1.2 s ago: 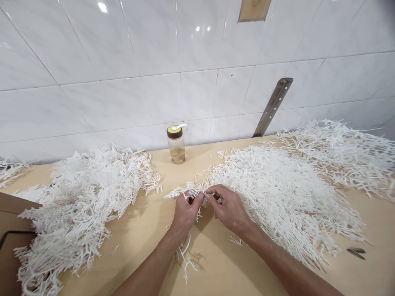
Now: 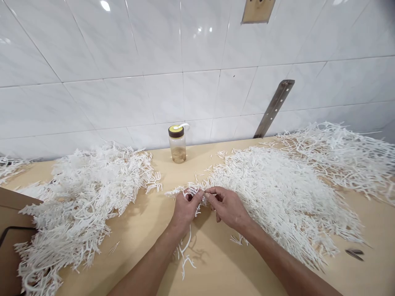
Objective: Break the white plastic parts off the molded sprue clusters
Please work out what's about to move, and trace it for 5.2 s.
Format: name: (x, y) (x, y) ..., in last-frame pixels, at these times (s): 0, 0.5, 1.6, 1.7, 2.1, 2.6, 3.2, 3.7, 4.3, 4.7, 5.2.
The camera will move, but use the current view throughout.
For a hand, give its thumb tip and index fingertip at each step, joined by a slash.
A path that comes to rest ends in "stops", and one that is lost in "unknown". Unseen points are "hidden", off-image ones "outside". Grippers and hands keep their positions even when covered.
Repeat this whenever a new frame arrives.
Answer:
left hand: (205, 191)/(201, 199) (205, 193)/(202, 201) (202, 189)/(199, 195) (202, 190)/(199, 196) (203, 193)/(200, 199) (202, 194)/(199, 202) (197, 192)/(195, 195) (198, 188)/(196, 193) (202, 191)/(198, 197) (199, 189)/(197, 196) (204, 193)/(202, 196)
right hand: (208, 194)/(204, 197) (209, 197)/(207, 201) (216, 193)/(214, 192) (213, 194)/(210, 192) (206, 198)/(204, 200) (207, 200)/(206, 205) (203, 210)/(205, 210) (211, 197)/(209, 194) (208, 199)/(205, 199) (209, 202)/(210, 205) (215, 194)/(213, 190)

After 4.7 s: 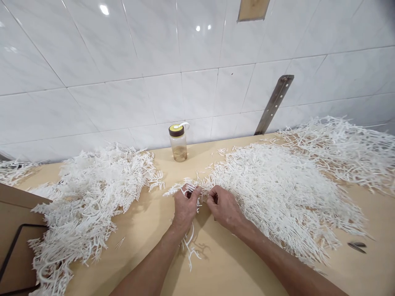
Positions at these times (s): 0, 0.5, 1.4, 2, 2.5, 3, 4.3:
left hand: (200, 186)/(198, 193) (205, 190)/(203, 192) (206, 190)/(198, 185) (209, 192)/(200, 185) (205, 189)/(203, 191) (201, 185)/(196, 189) (213, 194)/(207, 202)
right hand: (210, 198)/(212, 202) (216, 190)/(214, 187) (213, 190)/(215, 194) (211, 192)/(211, 192) (210, 193)/(210, 195) (206, 194)/(207, 199) (214, 192)/(209, 187)

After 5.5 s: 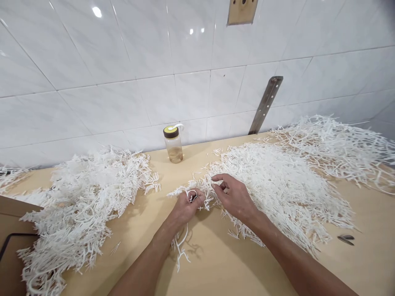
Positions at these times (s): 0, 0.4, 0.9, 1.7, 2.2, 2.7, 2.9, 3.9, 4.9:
left hand: (208, 196)/(204, 203) (209, 197)/(207, 203) (208, 199)/(207, 204) (206, 198)/(205, 206) (206, 194)/(204, 200) (206, 196)/(203, 197) (205, 193)/(203, 195) (204, 192)/(201, 204) (202, 190)/(199, 200)
right hand: (216, 184)/(214, 181) (207, 197)/(207, 197) (210, 197)/(213, 203) (219, 185)/(219, 188) (208, 194)/(207, 194) (207, 201)/(210, 206) (206, 197)/(209, 203) (209, 195)/(210, 201) (207, 197)/(206, 202)

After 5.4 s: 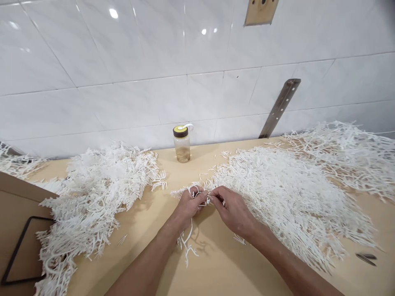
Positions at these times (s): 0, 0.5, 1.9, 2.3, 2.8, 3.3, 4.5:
white branching plastic sprue cluster: (192, 197) (191, 199) (190, 196) (191, 196) (191, 197) (182, 195) (189, 197)
left hand: (210, 191)/(204, 198) (205, 198)/(205, 202) (209, 191)/(205, 195) (208, 194)/(206, 195) (207, 196)/(204, 197) (199, 188)/(194, 190) (206, 191)/(203, 195)
right hand: (214, 197)/(213, 202) (212, 205)/(213, 212) (212, 199)/(212, 205) (212, 200)/(215, 207) (211, 202)/(214, 208) (205, 216)/(205, 218) (209, 203)/(214, 211)

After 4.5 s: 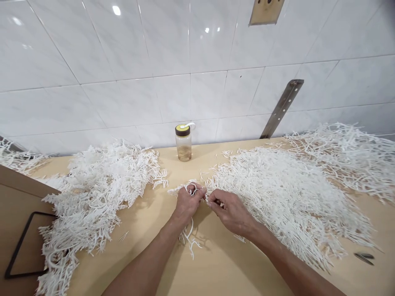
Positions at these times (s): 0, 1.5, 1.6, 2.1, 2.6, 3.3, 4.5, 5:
white branching plastic sprue cluster: (190, 195) (205, 205) (207, 205) (208, 203) (206, 200) (201, 199) (201, 198) (203, 201)
left hand: (207, 190)/(204, 194) (219, 215)/(227, 227) (221, 223)/(226, 237) (234, 216)/(226, 220) (210, 186)/(213, 202) (205, 185)/(202, 197) (214, 193)/(214, 196) (220, 198)/(217, 196)
right hand: (210, 201)/(215, 210) (223, 185)/(228, 201) (222, 188)/(232, 206) (221, 189)/(222, 194) (221, 186)/(220, 190) (219, 187)/(223, 198) (217, 188)/(220, 195) (217, 191)/(221, 196)

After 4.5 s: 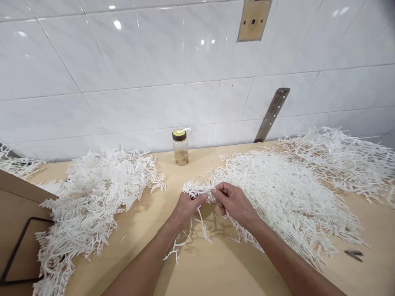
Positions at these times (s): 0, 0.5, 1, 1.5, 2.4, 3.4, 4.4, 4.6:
left hand: (209, 195)/(209, 198) (214, 199)/(212, 198) (214, 199)/(210, 193) (213, 195)/(207, 199) (214, 195)/(206, 200) (217, 198)/(206, 202) (210, 194)/(204, 197) (209, 193)/(202, 199)
right hand: (212, 190)/(215, 197) (213, 193)/(217, 198) (215, 191)/(217, 199) (213, 193)/(214, 197) (215, 196)/(216, 198) (217, 193)/(219, 199) (220, 193)/(218, 194) (216, 194)/(214, 193)

